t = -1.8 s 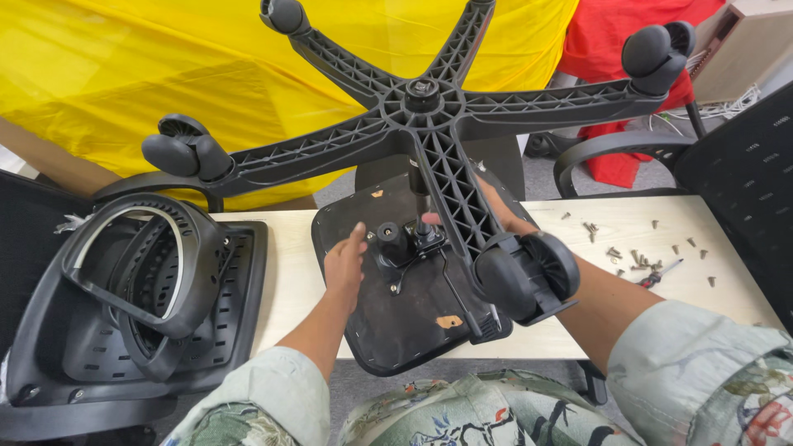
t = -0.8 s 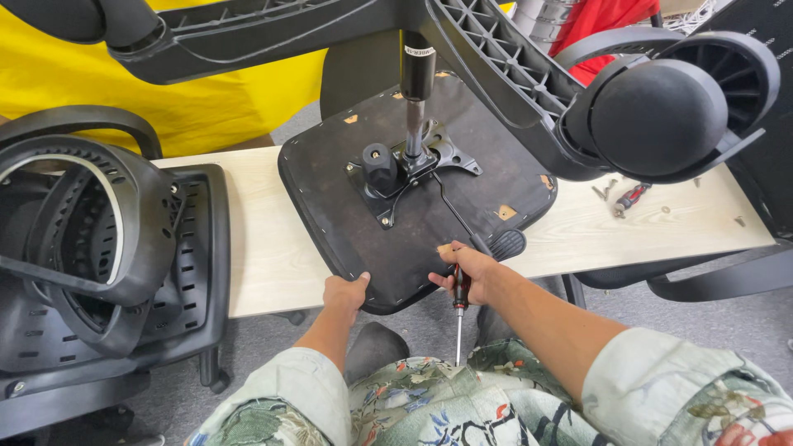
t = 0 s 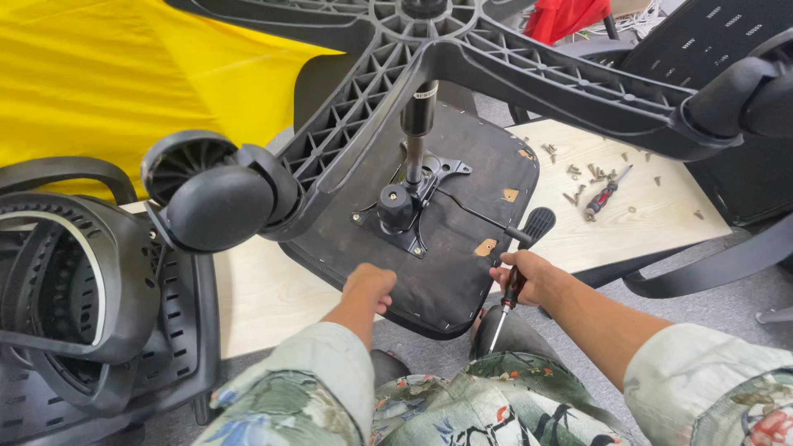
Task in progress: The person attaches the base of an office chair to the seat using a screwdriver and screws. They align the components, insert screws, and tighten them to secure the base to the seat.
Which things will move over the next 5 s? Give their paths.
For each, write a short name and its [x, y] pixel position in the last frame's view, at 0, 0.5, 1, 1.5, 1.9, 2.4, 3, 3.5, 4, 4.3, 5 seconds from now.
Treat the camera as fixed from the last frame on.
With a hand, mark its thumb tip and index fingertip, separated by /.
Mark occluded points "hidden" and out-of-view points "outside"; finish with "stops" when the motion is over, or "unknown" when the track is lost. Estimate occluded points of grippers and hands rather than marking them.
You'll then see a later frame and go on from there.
black office chair seat with five-star wheeled base: [415, 161] [409, 134] [408, 98] [401, 102] [396, 103] [393, 104] [385, 94] [388, 113] [393, 106] [397, 96] [394, 111]
long screwdriver with dark red and black handle: [509, 299] [473, 233] [441, 184] [436, 188] [443, 187] [452, 179] [449, 159] [460, 152] [458, 151] [475, 155] [472, 185]
left hand: [390, 278]/[386, 289] [406, 149]/[384, 150] [419, 148]/[401, 129] [422, 147]/[410, 141] [412, 149]/[404, 144] [423, 145]/[411, 146] [417, 141]/[404, 144] [422, 147]/[405, 158] [427, 141]/[407, 159] [433, 110]/[402, 127] [397, 119]/[389, 133]
right hand: [506, 257]/[502, 269] [451, 165]/[481, 164] [396, 111]/[411, 107] [403, 117]/[405, 139] [404, 120]/[406, 132] [404, 121]/[401, 121] [398, 113]/[391, 116] [412, 121]/[401, 113] [418, 116]/[412, 118] [455, 108]/[445, 102] [464, 165]/[469, 167]

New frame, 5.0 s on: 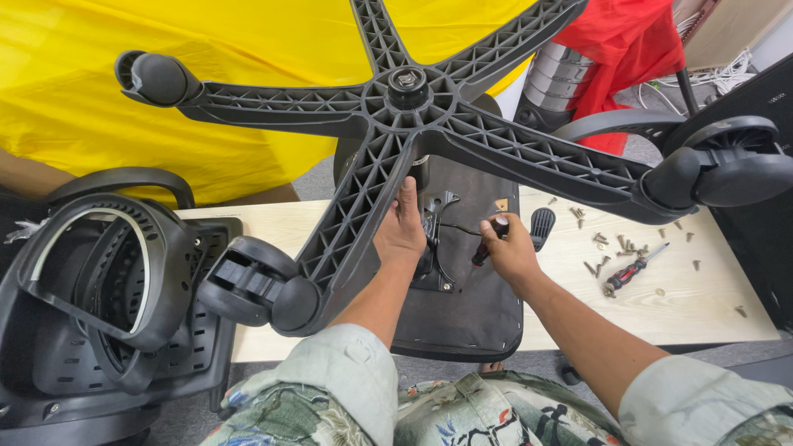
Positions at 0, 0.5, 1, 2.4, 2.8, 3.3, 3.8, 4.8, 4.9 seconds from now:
long screwdriver with dark red and black handle: [487, 244] [472, 252] [472, 259] [460, 263] [457, 257] [457, 257] [455, 259] [450, 248] [451, 253]
left hand: [409, 181]/[407, 188] [416, 289]/[413, 249] [409, 299]/[410, 249] [432, 282]/[427, 254] [451, 275]/[452, 240] [455, 277]/[452, 235] [459, 282]/[450, 236] [448, 264]/[443, 224] [445, 260]/[444, 232]
right hand: [481, 224]/[487, 225] [469, 251]/[473, 239] [471, 257]/[474, 248] [458, 273]/[473, 274] [462, 268]/[471, 268] [459, 270]/[469, 267] [461, 274]/[458, 260] [464, 274]/[464, 266] [460, 271]/[456, 260]

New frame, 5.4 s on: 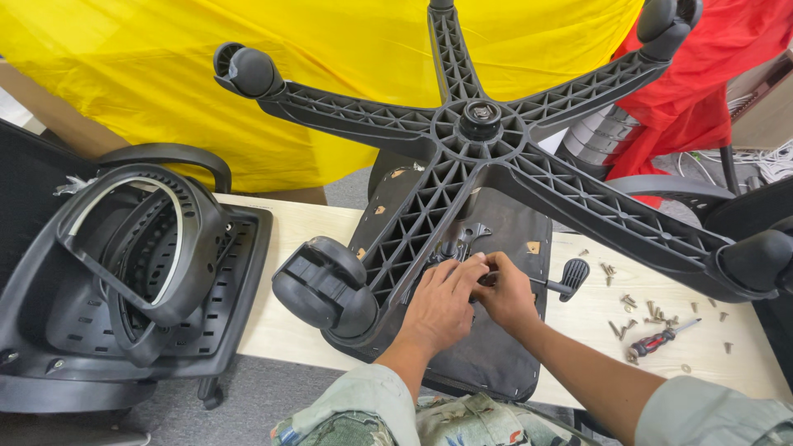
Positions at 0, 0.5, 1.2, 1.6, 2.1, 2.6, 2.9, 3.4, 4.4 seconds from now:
long screwdriver with dark red and black handle: [483, 280] [481, 290] [487, 290] [488, 292] [497, 289] [496, 286] [498, 286] stops
left hand: [463, 306]/[482, 269] [454, 315]/[476, 277] [458, 317]/[482, 278] [460, 318]/[485, 279] [461, 314]/[489, 277] [460, 312]/[487, 268] [465, 311]/[491, 277] [475, 309]/[496, 276] [482, 309]/[503, 280]

